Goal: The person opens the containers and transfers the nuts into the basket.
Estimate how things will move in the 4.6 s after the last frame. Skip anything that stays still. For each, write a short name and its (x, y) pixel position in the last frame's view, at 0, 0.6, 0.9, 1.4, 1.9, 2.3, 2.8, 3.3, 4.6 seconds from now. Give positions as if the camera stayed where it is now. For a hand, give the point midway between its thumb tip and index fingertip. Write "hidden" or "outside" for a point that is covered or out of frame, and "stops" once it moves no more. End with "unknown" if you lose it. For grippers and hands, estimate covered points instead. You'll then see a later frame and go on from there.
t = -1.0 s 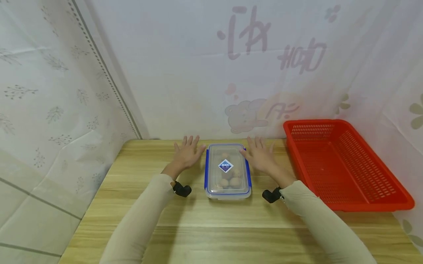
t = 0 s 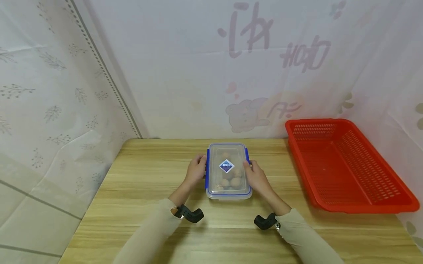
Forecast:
left hand: (201, 157) (203, 159) (204, 159) (203, 159) (203, 159) (203, 159) (202, 162) (201, 164) (204, 168)

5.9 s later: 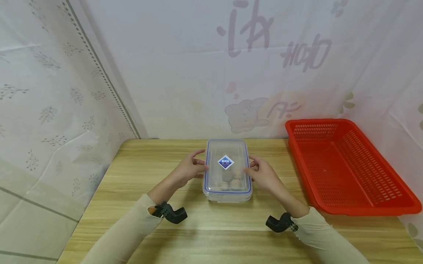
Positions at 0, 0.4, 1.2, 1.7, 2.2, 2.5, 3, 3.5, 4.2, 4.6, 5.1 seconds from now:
clear plastic lid with blue seal: (227, 165) (226, 155) (219, 136) (199, 146) (177, 157) (171, 164) (165, 172) (167, 177) stops
left hand: (202, 159) (199, 149) (191, 137) (173, 137) (152, 148) (146, 158) (141, 165) (142, 172) (143, 176) (142, 170) (154, 156)
right hand: (241, 163) (244, 149) (235, 144) (217, 144) (194, 153) (188, 159) (183, 176) (183, 180) (183, 183) (179, 180) (193, 153)

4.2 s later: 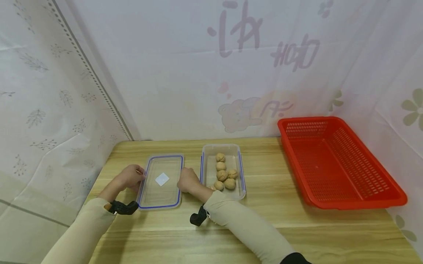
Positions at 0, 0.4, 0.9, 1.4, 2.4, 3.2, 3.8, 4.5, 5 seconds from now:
walnut: (220, 158) (220, 158) (220, 158) (219, 158) (216, 158) (215, 156) (223, 146) (279, 132) (300, 131)
left hand: (137, 178) (136, 172) (148, 158) (181, 158) (198, 167) stops
right hand: (177, 184) (173, 181) (187, 154) (212, 149) (210, 157) (207, 158) (216, 147) (271, 132) (294, 130)

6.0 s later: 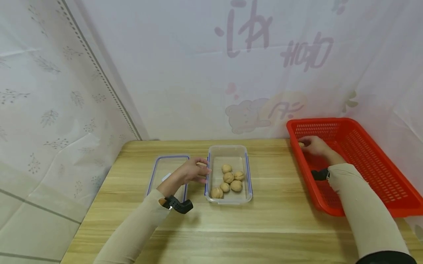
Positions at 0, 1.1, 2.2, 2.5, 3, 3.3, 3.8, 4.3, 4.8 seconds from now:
walnut: (227, 169) (227, 169) (227, 169) (227, 169) (226, 169) (225, 169) (223, 169) (219, 160) (222, 156)
right hand: (295, 145) (286, 134) (232, 149) (222, 153) (220, 164) (219, 166) (215, 169) (209, 160) (211, 155)

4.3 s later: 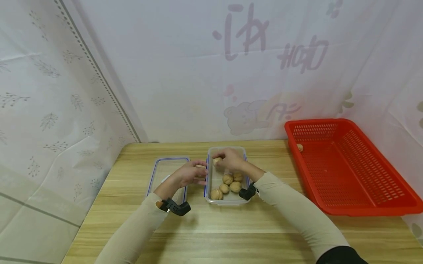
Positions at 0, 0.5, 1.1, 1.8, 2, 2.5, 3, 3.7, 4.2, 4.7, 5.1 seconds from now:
walnut: (218, 161) (220, 157) (236, 146) (271, 130) (283, 127) (305, 129) (312, 138) (310, 146) stops
right hand: (208, 162) (210, 157) (228, 146) (263, 128) (275, 126) (298, 128) (304, 136) (305, 145) (303, 144) (305, 143) (307, 139)

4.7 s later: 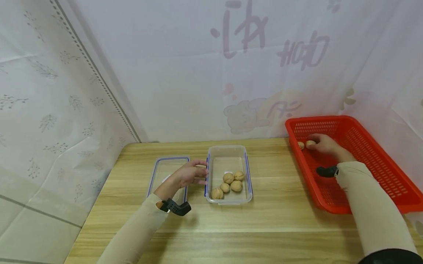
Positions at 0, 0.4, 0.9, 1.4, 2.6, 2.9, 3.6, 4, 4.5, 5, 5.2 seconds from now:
right hand: (305, 141) (308, 137) (309, 136) (304, 137) (262, 149) (251, 152) (228, 159) (218, 163) (217, 169) (220, 176) (219, 177)

